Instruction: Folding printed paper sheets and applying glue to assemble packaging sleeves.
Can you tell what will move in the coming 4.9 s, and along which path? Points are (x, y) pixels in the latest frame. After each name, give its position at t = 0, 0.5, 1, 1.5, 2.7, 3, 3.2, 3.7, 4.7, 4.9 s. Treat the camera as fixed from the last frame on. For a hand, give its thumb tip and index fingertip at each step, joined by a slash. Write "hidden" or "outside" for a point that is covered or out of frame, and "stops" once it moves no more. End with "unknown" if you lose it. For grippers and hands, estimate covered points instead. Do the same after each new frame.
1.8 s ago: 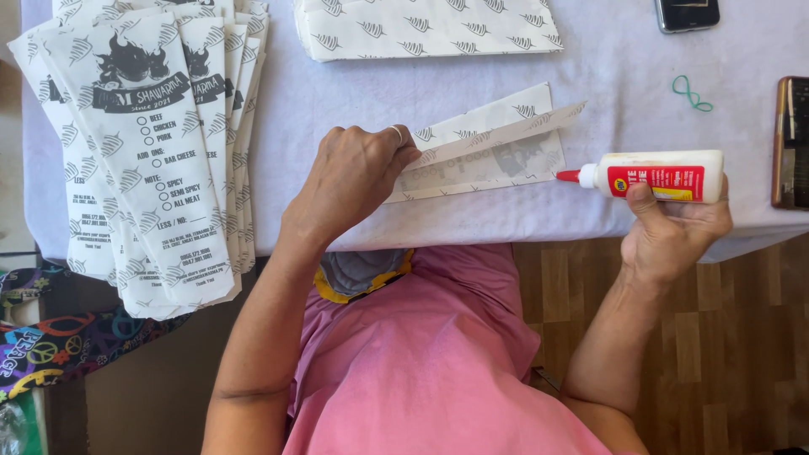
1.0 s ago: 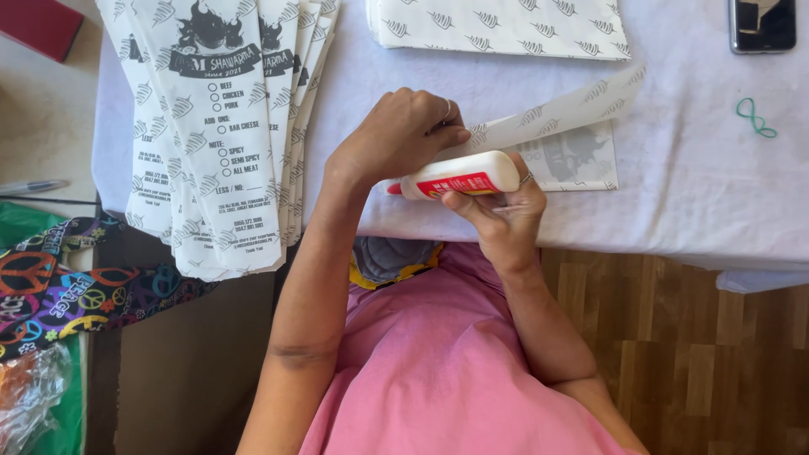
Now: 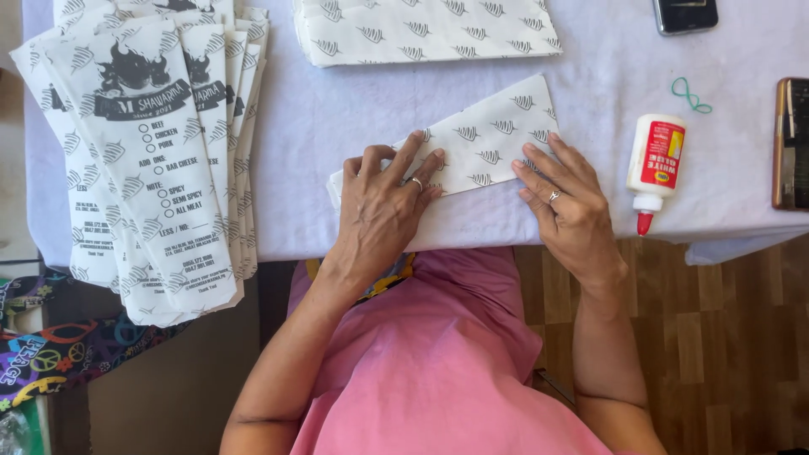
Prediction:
white glue bottle with red nozzle: (656, 162) (656, 162) (656, 162) (656, 162) (656, 162) (656, 162) (656, 162) (656, 162) (555, 203) (627, 203)
printed paper sleeve: (458, 149) (457, 148) (448, 182) (449, 180) (450, 181) (428, 231) (198, 151) (171, 166) (167, 175) (167, 175)
printed paper sleeve: (430, 25) (430, 25) (430, 25) (430, 25) (430, 25) (430, 25) (430, 19) (460, 168) stops
left hand: (438, 186)/(440, 154) (436, 186)/(439, 151) (418, 207)/(435, 176) (416, 201)/(436, 174) (438, 256)/(451, 199) (382, 247)/(382, 209) (141, 187)/(135, 179) (153, 185)/(122, 166) (420, 164)/(409, 166) (421, 159)/(409, 160)
right hand: (522, 186)/(513, 163) (522, 186)/(514, 163) (502, 198)/(493, 182) (484, 202)/(475, 155) (512, 180)/(522, 115) (476, 112)/(475, 95) (473, 110)/(461, 69) (653, 176)/(691, 142) (546, 209)/(584, 202) (616, 209)/(663, 209)

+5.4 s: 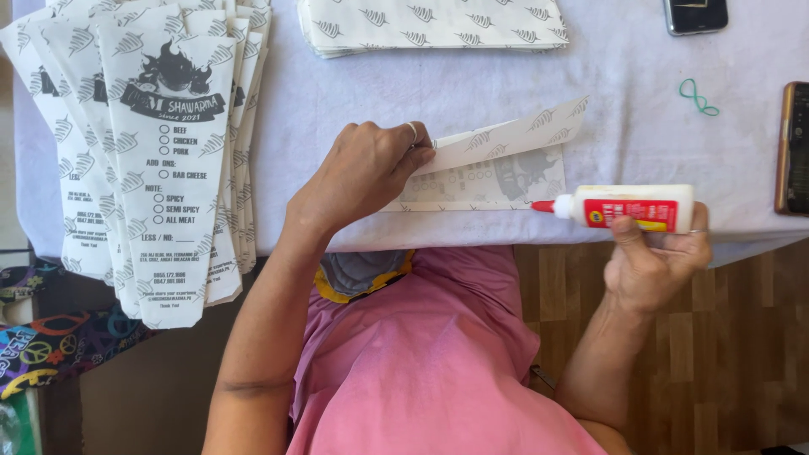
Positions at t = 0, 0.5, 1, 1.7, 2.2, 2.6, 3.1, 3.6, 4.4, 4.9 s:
white glue bottle with red nozzle: (626, 207) (454, 196) (591, 173) (659, 177) (659, 177) (659, 177) (659, 177) (659, 177) (598, 200) (658, 201)
printed paper sleeve: (470, 168) (473, 159) (459, 171) (453, 165) (455, 171) (452, 170) (381, 180) (137, 145) (153, 156) (153, 156)
printed paper sleeve: (435, 20) (435, 20) (435, 20) (435, 20) (435, 20) (435, 20) (435, 20) (435, 20) (451, 160) (457, 158)
left hand: (423, 150)/(412, 154) (422, 139)/(418, 146) (410, 196)/(427, 171) (421, 238)/(448, 199) (440, 261)/(435, 189) (420, 238)/(449, 199) (312, 221)/(316, 221) (179, 164)/(154, 142) (423, 178)/(415, 178) (418, 156)/(405, 155)
right hand: (618, 212)/(657, 224) (448, 212)/(486, 188) (587, 182)/(649, 148) (451, 277)/(466, 195) (560, 213)/(567, 189) (471, 220)/(470, 141) (527, 97)/(473, 57) (533, 216)/(526, 180) (585, 208)/(631, 200) (645, 202)/(692, 216)

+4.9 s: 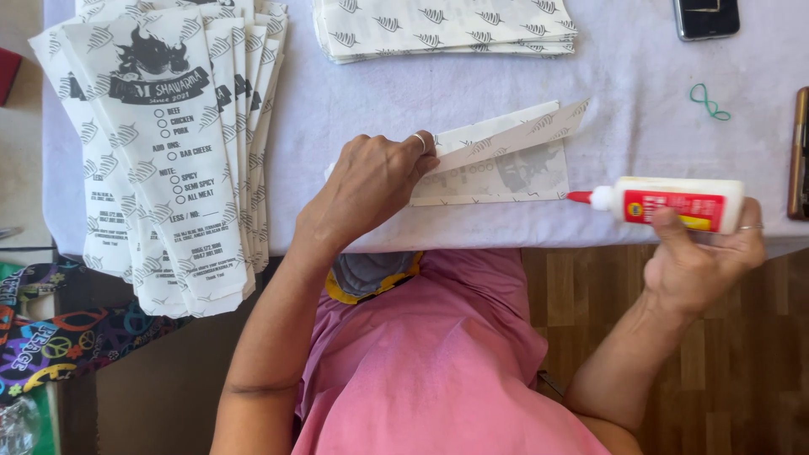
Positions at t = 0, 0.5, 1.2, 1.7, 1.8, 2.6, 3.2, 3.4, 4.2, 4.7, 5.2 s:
white glue bottle with red nozzle: (670, 203) (602, 199) (415, 196) (656, 170) (657, 168) (657, 168) (657, 168) (657, 168) (659, 177) (562, 171) (714, 188)
printed paper sleeve: (468, 161) (467, 163) (473, 154) (455, 164) (455, 163) (451, 167) (323, 134) (161, 140) stops
printed paper sleeve: (445, 23) (445, 23) (445, 23) (445, 23) (445, 23) (445, 23) (453, 2) (441, 19) (470, 148) (476, 146) (484, 144)
left hand: (430, 157)/(417, 157) (427, 145)/(419, 151) (428, 144)/(416, 150) (442, 225)/(450, 186) (439, 232)/(453, 190) (443, 266)/(410, 181) (265, 178)/(267, 177) (160, 176)/(143, 154) (435, 179)/(434, 162) (417, 147)/(411, 165) (422, 143)/(412, 150)
right hand: (656, 205)/(704, 218) (593, 205)/(634, 204) (417, 205)/(446, 189) (683, 159)/(705, 131) (617, 177)/(643, 136) (523, 246)/(562, 188) (489, 91)/(480, 59) (498, 118)/(473, 70) (649, 176)/(672, 154) (540, 189)/(592, 168) (694, 187)/(771, 171)

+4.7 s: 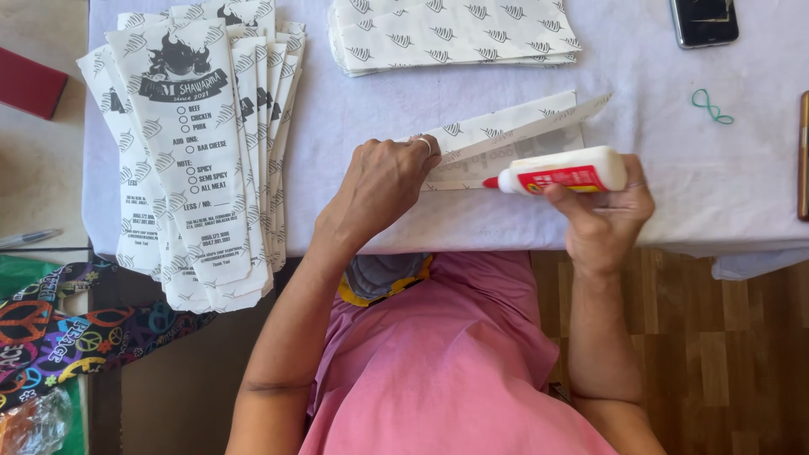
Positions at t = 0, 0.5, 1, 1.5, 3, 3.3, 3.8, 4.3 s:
white glue bottle with red nozzle: (565, 173) (716, 188) (634, 177) (460, 173) (664, 173) stops
printed paper sleeve: (480, 149) (489, 148) (487, 146) (478, 137) (470, 151) (459, 193) (147, 149) (210, 164)
printed paper sleeve: (453, 32) (453, 32) (453, 32) (453, 32) (453, 32) (453, 32) (470, 79) (489, 163)
left hand: (425, 152)/(419, 169) (429, 149)/(420, 155) (424, 140)/(419, 152) (421, 134)/(420, 141) (451, 236)/(392, 154) (435, 227)/(462, 193) (190, 191)/(181, 188) (445, 189)/(454, 158)
right hand: (545, 192)/(594, 171) (697, 188)/(773, 171) (621, 182)/(665, 190) (450, 184)/(492, 176) (547, 219)/(593, 159) (548, 140)/(577, 104) (508, 88)/(484, 81) (647, 185)/(717, 152)

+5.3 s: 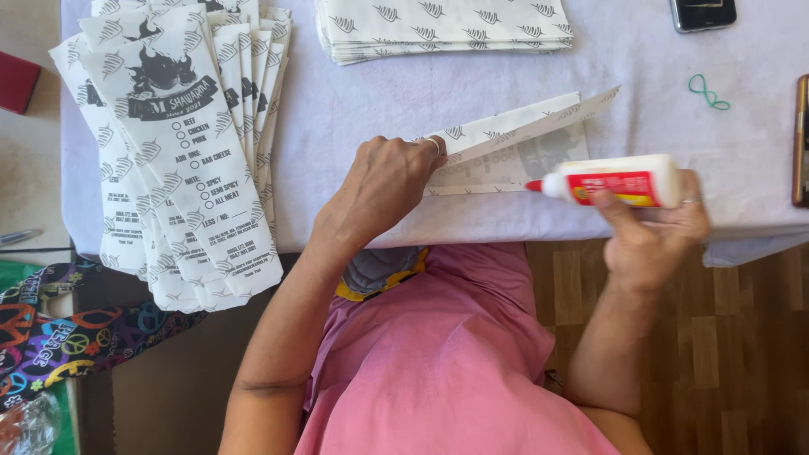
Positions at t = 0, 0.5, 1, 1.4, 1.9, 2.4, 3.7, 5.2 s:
white glue bottle with red nozzle: (612, 182) (679, 187) (509, 180) (461, 181) (667, 157) (667, 157) (667, 157) (641, 174)
printed paper sleeve: (487, 152) (489, 153) (486, 147) (488, 139) (482, 152) (494, 154) (428, 191) (207, 167)
printed paper sleeve: (445, 19) (445, 19) (445, 19) (445, 19) (445, 19) (445, 19) (443, 7) (474, 138)
left hand: (422, 156)/(421, 170) (435, 150)/(421, 158) (435, 140)/(419, 154) (436, 149)/(432, 148) (447, 236)/(464, 179) (419, 249)/(406, 176) (382, 231)/(390, 232) (421, 171)/(438, 169)
right hand: (595, 188)/(645, 186) (660, 188)/(710, 199) (496, 194)/(540, 175) (451, 197)/(487, 172) (667, 143)/(727, 123) (546, 227)/(590, 164) (518, 58)/(527, 13) (632, 187)/(668, 170)

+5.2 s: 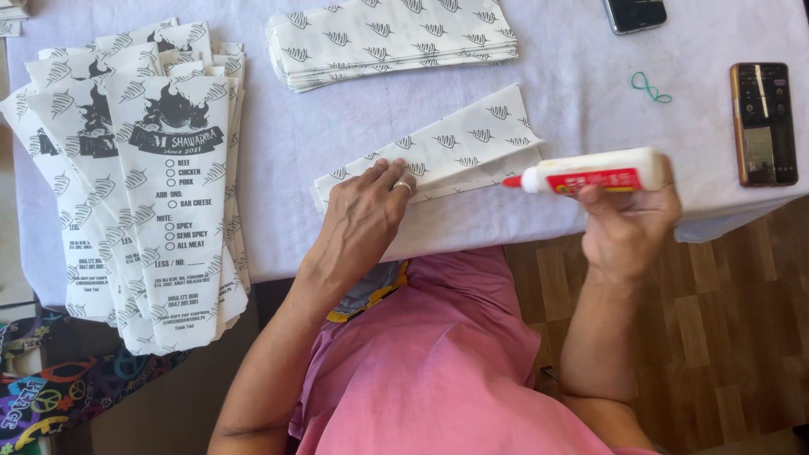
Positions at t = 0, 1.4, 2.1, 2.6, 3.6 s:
white glue bottle with red nozzle: (594, 173) (653, 168) (520, 176) (385, 199) (607, 147)
left hand: (388, 189)/(403, 185) (392, 155)/(382, 165) (391, 152)/(376, 170) (380, 150)/(382, 160) (420, 248)/(417, 191)
right hand: (588, 186)/(620, 167) (649, 168)/(688, 150) (512, 186)/(553, 162) (387, 207)/(409, 193) (509, 222)/(540, 156)

